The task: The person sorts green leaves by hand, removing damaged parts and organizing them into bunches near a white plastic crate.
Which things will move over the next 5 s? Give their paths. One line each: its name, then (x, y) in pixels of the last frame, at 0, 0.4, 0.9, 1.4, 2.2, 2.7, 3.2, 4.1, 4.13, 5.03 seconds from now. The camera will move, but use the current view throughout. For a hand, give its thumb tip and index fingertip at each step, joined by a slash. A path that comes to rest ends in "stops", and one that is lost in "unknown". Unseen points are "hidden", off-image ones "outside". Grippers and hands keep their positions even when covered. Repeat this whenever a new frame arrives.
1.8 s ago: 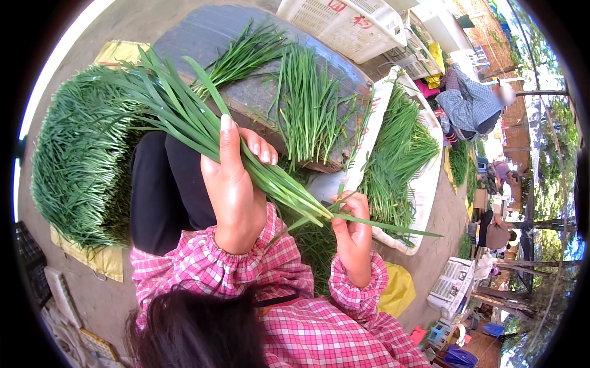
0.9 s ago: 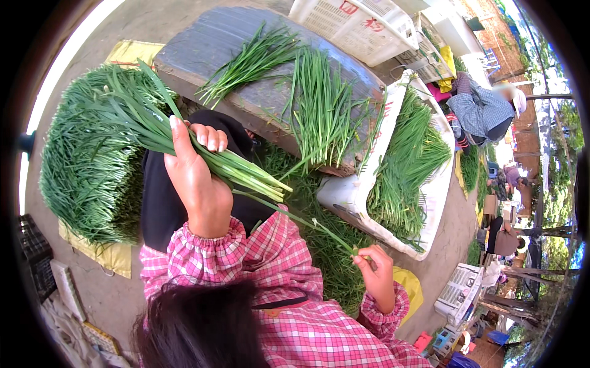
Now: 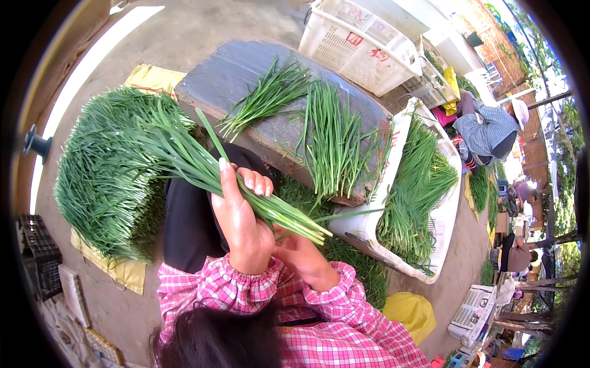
bunch of green garlic chives: (221, 179) (211, 162) (201, 138) (222, 130) (288, 147) (289, 156) (301, 147) (286, 204) (284, 204) (257, 237)
left hand: (221, 162)/(235, 172) (232, 162)/(244, 162) (238, 164)/(249, 159) (270, 185)/(266, 167) (320, 227)/(320, 208) (320, 233)/(320, 211) (315, 224)/(317, 207) (223, 280)/(233, 264) (221, 282)/(232, 264) (197, 301)/(214, 286)
right hand: (269, 248)/(263, 225) (269, 258)/(265, 244) (306, 239)/(306, 235) (382, 215)/(384, 207) (306, 251)/(325, 225) (307, 258)/(329, 240) (345, 254)/(358, 241) (419, 175)/(425, 157) (416, 176)/(423, 159) (347, 249)/(349, 225)

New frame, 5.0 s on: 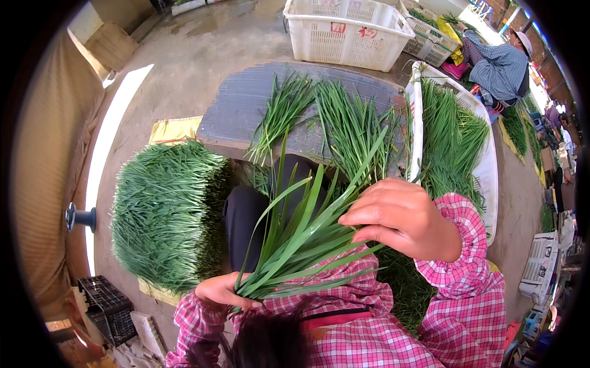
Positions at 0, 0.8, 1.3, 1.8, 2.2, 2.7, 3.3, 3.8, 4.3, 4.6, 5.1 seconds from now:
bunch of green garlic chives: (300, 244) (306, 248) (310, 249) (311, 250) (313, 251) (327, 263) (326, 263) (326, 265) stops
left hand: (257, 308)/(271, 293) (272, 294)/(278, 286) (275, 294)/(284, 284) (274, 293)/(284, 283) (277, 293)/(288, 280) (274, 294)/(287, 276) (284, 276)/(293, 281) (277, 295)/(292, 277) (282, 298)/(292, 279) (282, 301)/(293, 277) (281, 299)/(296, 275)
right hand: (358, 240)/(351, 219) (358, 216)/(357, 206) (348, 217)/(348, 208) (344, 230)/(338, 224) (348, 240)/(343, 235) (360, 199)/(349, 189) (355, 218)/(341, 219) (368, 225)/(350, 227) (326, 227)/(325, 221) (334, 242)/(338, 235) (323, 233)/(322, 232)

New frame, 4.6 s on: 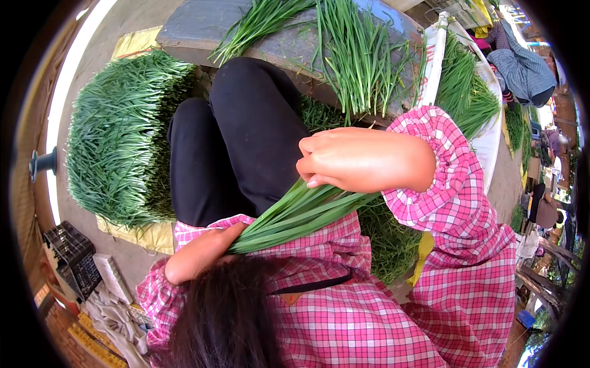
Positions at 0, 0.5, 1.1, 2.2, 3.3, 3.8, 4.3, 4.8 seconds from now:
bunch of green garlic chives: (295, 213) (296, 214) (299, 201) (294, 190) stops
left hand: (238, 255)/(253, 223) (236, 252)/(257, 220) (235, 254)/(250, 222) (241, 243)/(248, 223) stops
right hand: (318, 185)/(324, 175) (305, 170)/(304, 168) (384, 181)/(371, 174) (351, 215)/(347, 204) (351, 184)/(343, 177) (353, 200)/(340, 195) (376, 159)/(369, 147) (346, 174)/(341, 168)

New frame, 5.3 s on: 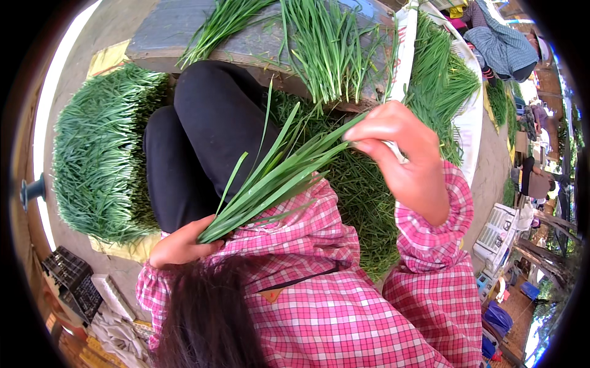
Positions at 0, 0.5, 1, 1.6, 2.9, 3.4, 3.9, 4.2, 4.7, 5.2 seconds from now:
right hand: (366, 153)/(359, 146) (333, 186)/(328, 171) (340, 181)/(334, 177) (329, 161)/(323, 154) (335, 166)/(326, 160) (350, 152)/(348, 144) (357, 157)/(358, 153) (319, 174)/(318, 163) (324, 183)/(311, 178) (327, 193)/(313, 191)

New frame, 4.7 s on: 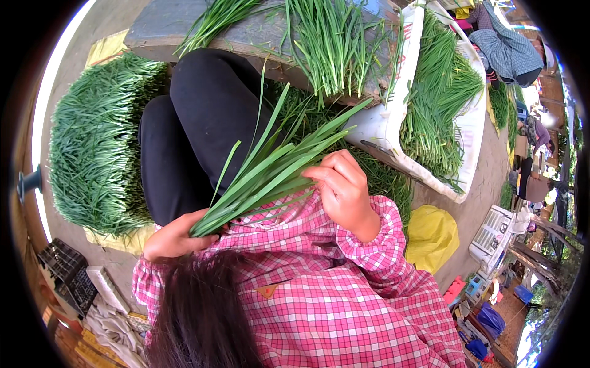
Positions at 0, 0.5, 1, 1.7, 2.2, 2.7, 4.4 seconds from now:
right hand: (322, 178)/(309, 173) (325, 189)/(311, 186) (357, 149)/(358, 139) (345, 172)/(346, 163) (356, 191)/(337, 187) (378, 165)/(371, 158) (389, 151)/(392, 145)

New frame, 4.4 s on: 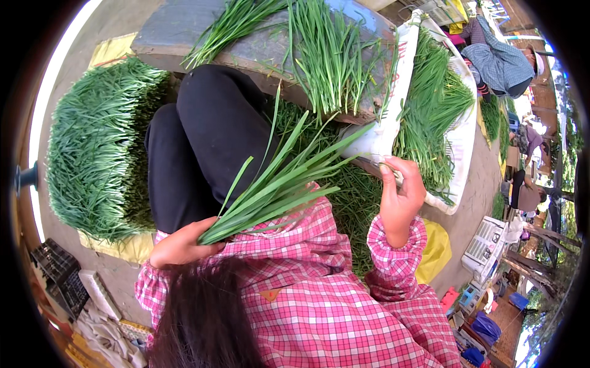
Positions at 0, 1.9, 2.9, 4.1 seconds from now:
bunch of green garlic chives: (270, 191) (247, 199) (247, 216) (250, 183)
left hand: (224, 249)/(231, 226) (190, 252)/(196, 230) (189, 271)/(204, 243) (164, 224)/(174, 177)
right hand: (384, 166)/(387, 160) (358, 198)/(353, 185) (381, 184)/(374, 177) (358, 192)/(354, 185)

